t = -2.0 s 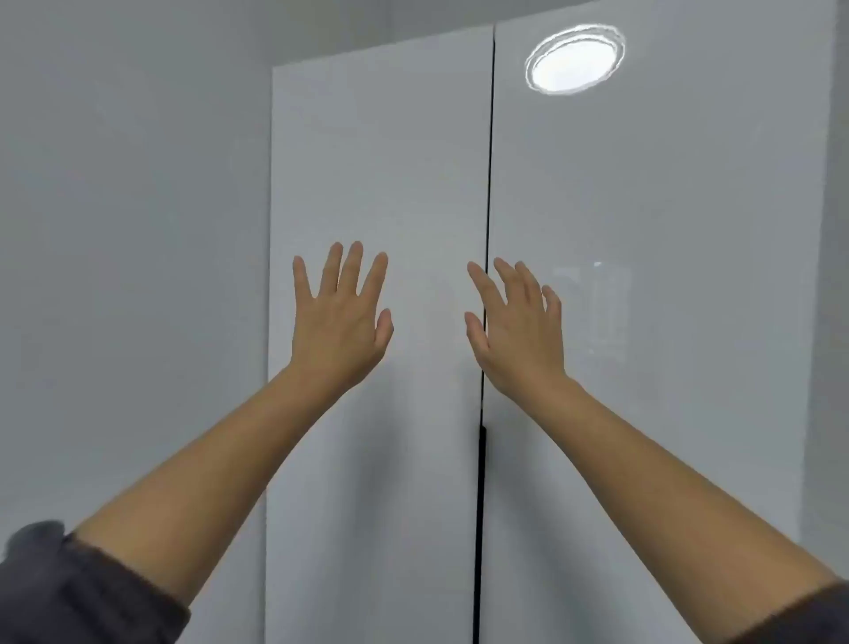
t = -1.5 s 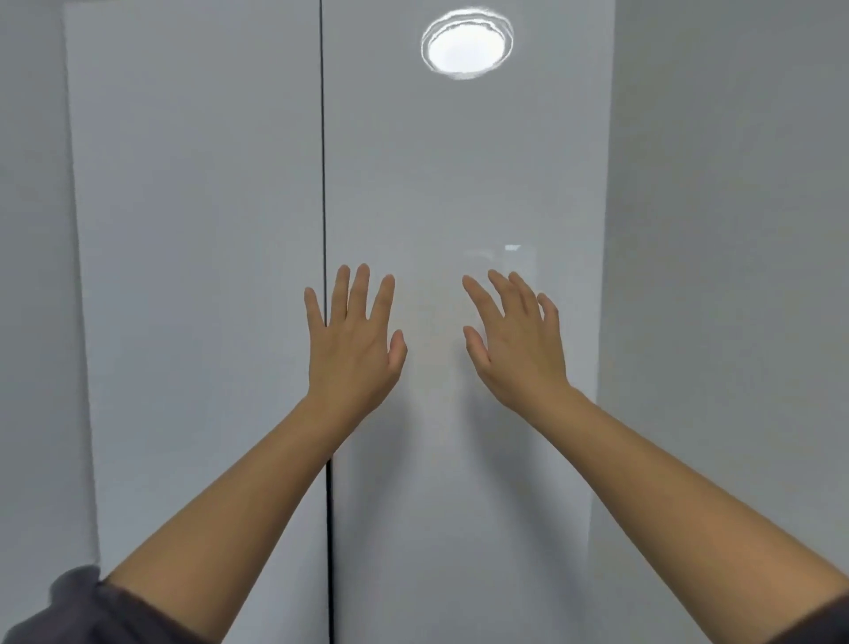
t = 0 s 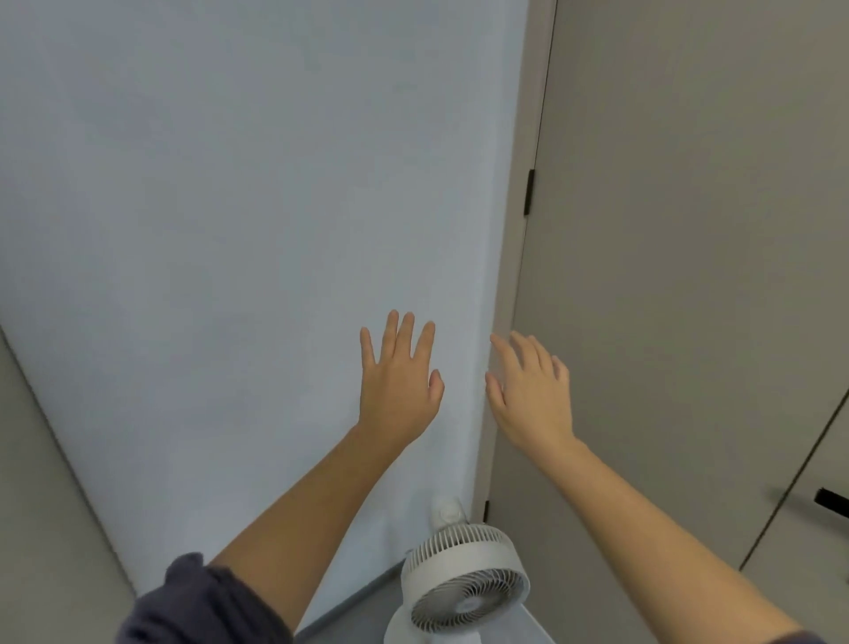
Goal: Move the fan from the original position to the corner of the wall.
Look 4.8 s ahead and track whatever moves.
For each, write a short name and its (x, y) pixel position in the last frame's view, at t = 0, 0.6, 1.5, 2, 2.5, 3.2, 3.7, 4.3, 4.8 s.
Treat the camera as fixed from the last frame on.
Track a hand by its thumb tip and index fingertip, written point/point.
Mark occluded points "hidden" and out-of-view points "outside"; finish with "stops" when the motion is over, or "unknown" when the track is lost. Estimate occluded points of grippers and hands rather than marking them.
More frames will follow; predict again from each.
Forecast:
white pedestal fan: (459, 574) (459, 574) (459, 554) (463, 582) (468, 588) (479, 607) outside outside hidden
left hand: (434, 370)/(426, 324) (434, 419)/(427, 387) (425, 496)/(411, 495) (424, 509)/(445, 531) (420, 509)/(444, 540) (392, 553)/(420, 581) outside outside unknown
right hand: (493, 374)/(498, 339) (489, 435)/(491, 413) (465, 498)/(467, 509) (463, 504)/(453, 528) (459, 503)/(445, 533) (426, 518)/(424, 561) (384, 640)/outside outside unknown

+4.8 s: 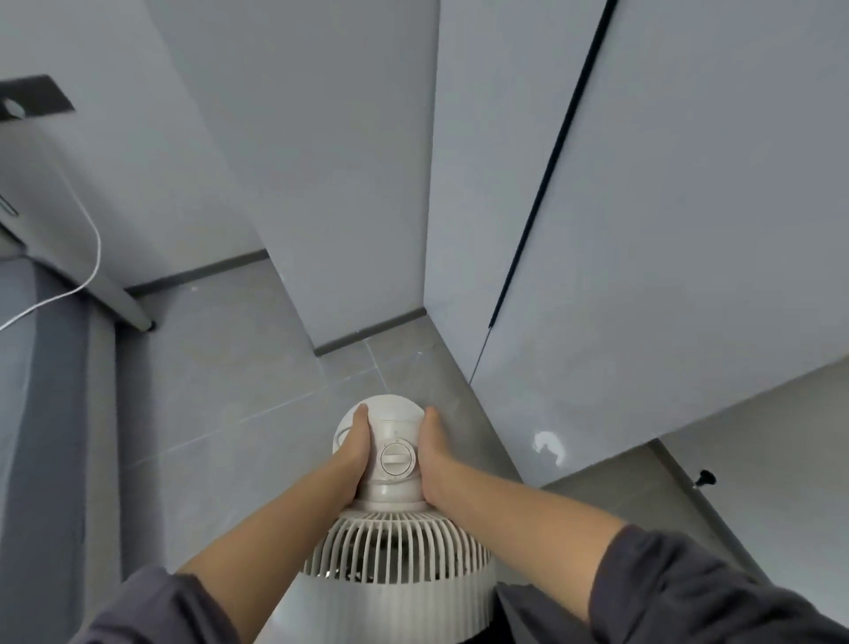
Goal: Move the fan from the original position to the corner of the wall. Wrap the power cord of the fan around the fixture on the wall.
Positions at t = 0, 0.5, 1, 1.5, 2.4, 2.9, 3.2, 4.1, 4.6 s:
white pedestal fan: (393, 531) (263, 434) (114, 373) (83, 276) (108, 216) (134, 208) (151, 222) (130, 199) (130, 199)
fan's white power cord: (342, 436) (342, 436) (342, 436) (342, 436) (342, 436) (342, 436) (329, 411) (172, 121) (212, 153)
left hand: (363, 406)/(388, 440) (240, 342)/(267, 363) (120, 279)/(148, 308) (79, 199)/(113, 232) (137, 160)/(142, 185) (162, 149)/(167, 183) (185, 170)/(193, 210) (156, 95)/(140, 92) (198, 124)/(186, 130)
right hand: (429, 405)/(403, 430) (291, 332)/(274, 356) (153, 278)/(143, 303) (118, 204)/(110, 222) (158, 169)/(145, 186) (184, 170)/(176, 184) (190, 168)/(187, 188) (199, 147)/(178, 154) (227, 178)/(212, 189)

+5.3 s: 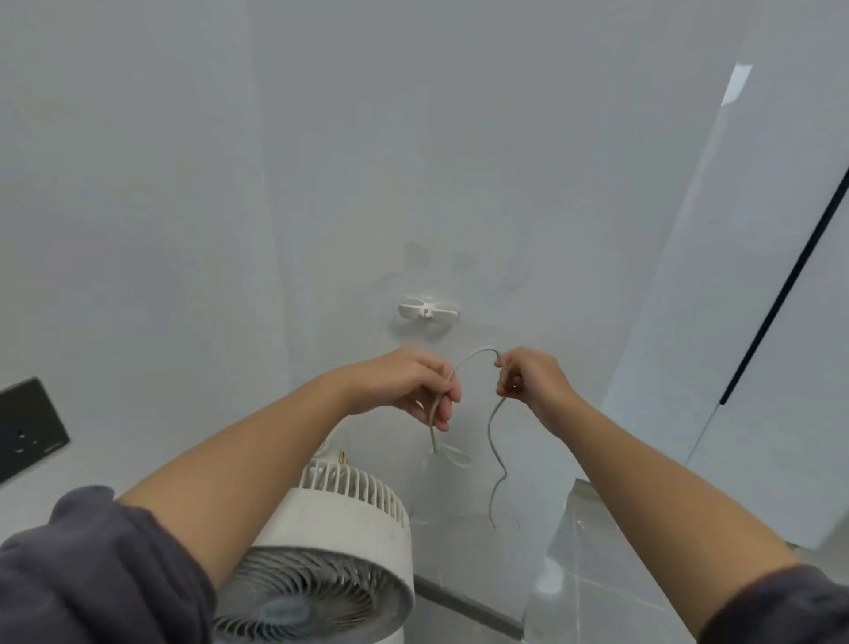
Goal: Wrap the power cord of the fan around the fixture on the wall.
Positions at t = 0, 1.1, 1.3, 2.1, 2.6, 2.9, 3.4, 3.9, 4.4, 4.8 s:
fan's white power cord: (475, 353) (539, 298) (529, 293) (485, 301) (477, 262) (451, 289) (429, 296) (451, 331) (430, 351) (418, 333)
left hand: (448, 388)/(457, 401) (495, 360)/(510, 365) (480, 339)/(490, 346) (416, 298)/(430, 317) (450, 277)/(453, 293) (385, 313)/(398, 328) (389, 306)/(382, 311) (406, 316)/(396, 325) (425, 344)/(436, 345) (413, 331)/(405, 348)
right hand: (510, 371)/(496, 368) (593, 286)/(580, 275) (591, 284)/(577, 268) (549, 318)/(549, 326) (500, 267)/(496, 289) (506, 282)/(498, 294) (472, 302)/(472, 312) (466, 346)/(468, 358) (425, 380)/(419, 390) (454, 336)/(449, 341)

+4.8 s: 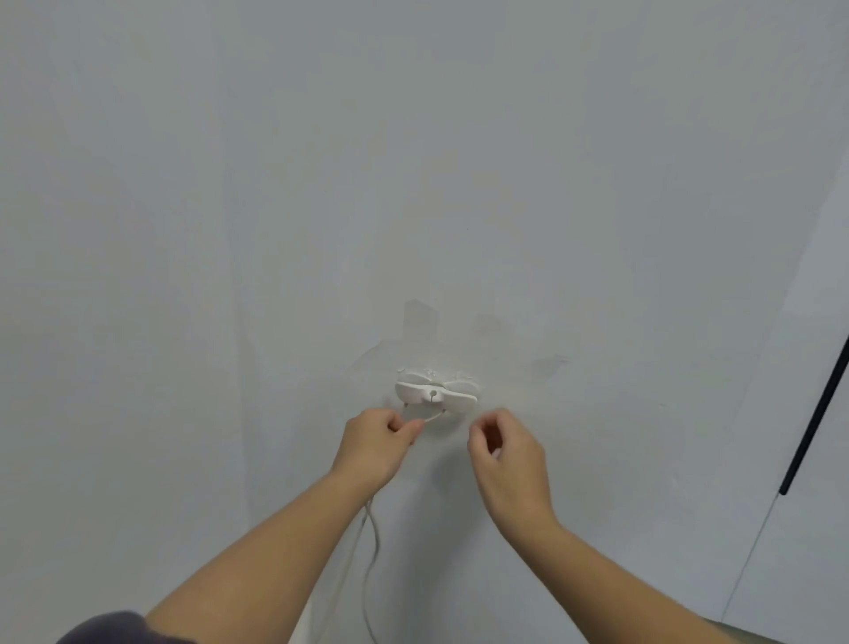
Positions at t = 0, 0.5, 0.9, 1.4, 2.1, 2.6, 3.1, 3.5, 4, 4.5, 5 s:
fan's white power cord: (422, 422) (408, 416) (389, 409) (386, 401) (403, 400) (450, 415) (491, 430) (502, 425) (473, 433) (441, 436) (415, 423)
left hand: (415, 419)/(404, 443) (390, 411)/(386, 430) (377, 396)/(373, 419) (362, 379)/(375, 414) (384, 403)/(387, 446) (436, 456)/(454, 474) (485, 478)/(506, 437) (495, 481)/(509, 423) (440, 490)/(470, 456) (410, 463)/(394, 476) (379, 422)/(354, 458)
right hand: (476, 430)/(470, 438) (453, 398)/(418, 376) (460, 402)/(415, 387) (403, 387)/(422, 386) (425, 375)/(427, 371) (451, 381)/(429, 383) (467, 392)/(427, 378) (488, 397)/(446, 378) (479, 418)/(447, 378) (448, 402)/(436, 377) (448, 385)/(407, 382)

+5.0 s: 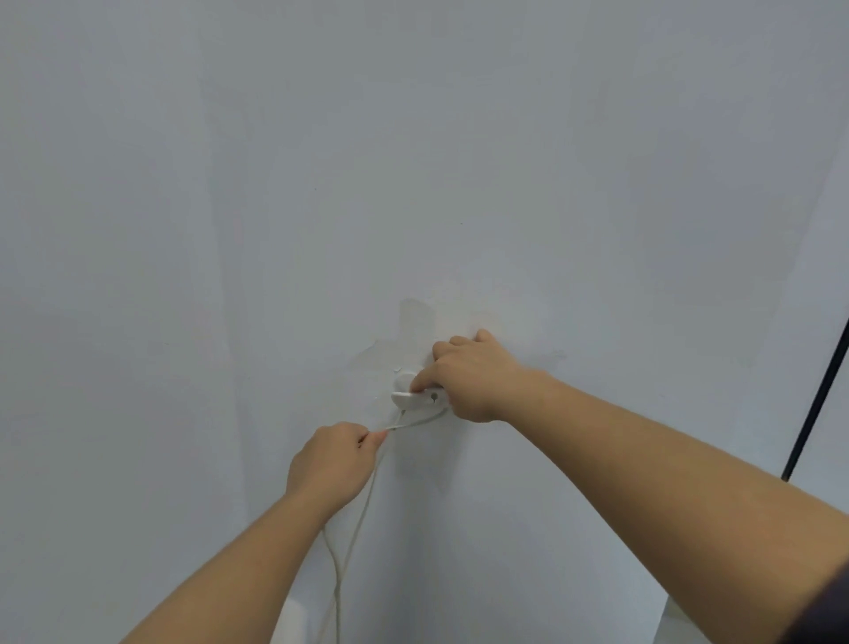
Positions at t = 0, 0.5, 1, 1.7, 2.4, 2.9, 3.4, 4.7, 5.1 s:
fan's white power cord: (414, 424) (390, 386) (394, 399) (439, 406) (461, 388) (451, 386) (444, 405) (391, 386) (388, 393)
left hand: (377, 424)/(353, 461) (368, 374)/(372, 396) (365, 404)/(378, 432) (420, 454)/(418, 473) (450, 478)/(467, 475) (404, 480)/(441, 461) (391, 472)/(396, 473) (361, 370)/(357, 392) (357, 393)/(360, 416)
right hand: (446, 384)/(404, 382) (439, 386)/(402, 388) (399, 398)/(418, 386) (446, 357)/(439, 355) (481, 398)/(483, 393) (477, 408)/(467, 388) (467, 410)/(461, 384) (441, 394)/(410, 389) (393, 397)/(422, 393)

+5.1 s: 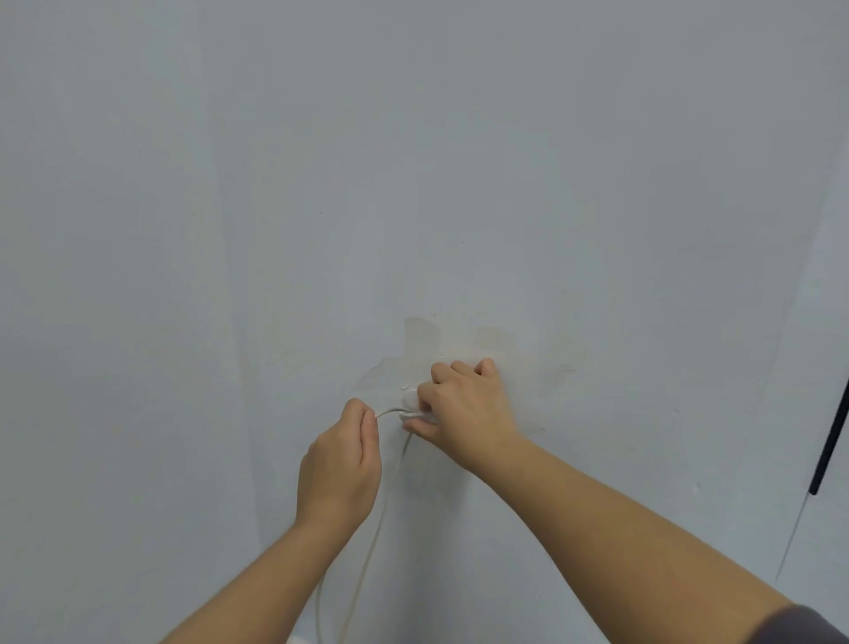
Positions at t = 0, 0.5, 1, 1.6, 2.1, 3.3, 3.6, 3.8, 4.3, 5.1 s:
fan's white power cord: (395, 412) (415, 400) (455, 408) (453, 400) (450, 401) (449, 406) (448, 414) (447, 425) (418, 428) (391, 414)
left hand: (364, 412)/(367, 435) (385, 438)/(375, 469) (435, 461)/(427, 476) (460, 500)/(511, 477) (462, 501)/(501, 464) (438, 484)/(451, 502) (416, 483)/(420, 506) (416, 473)/(393, 500) (374, 424)/(381, 443) (366, 418)/(371, 449)
right hand: (400, 415)/(429, 411) (441, 373)/(435, 374) (499, 397)/(477, 397) (487, 398)/(472, 406) (479, 402)/(469, 406) (464, 400)/(473, 409) (485, 402)/(462, 399) (462, 401)/(458, 400) (460, 411)/(418, 406) (395, 401)/(426, 398)

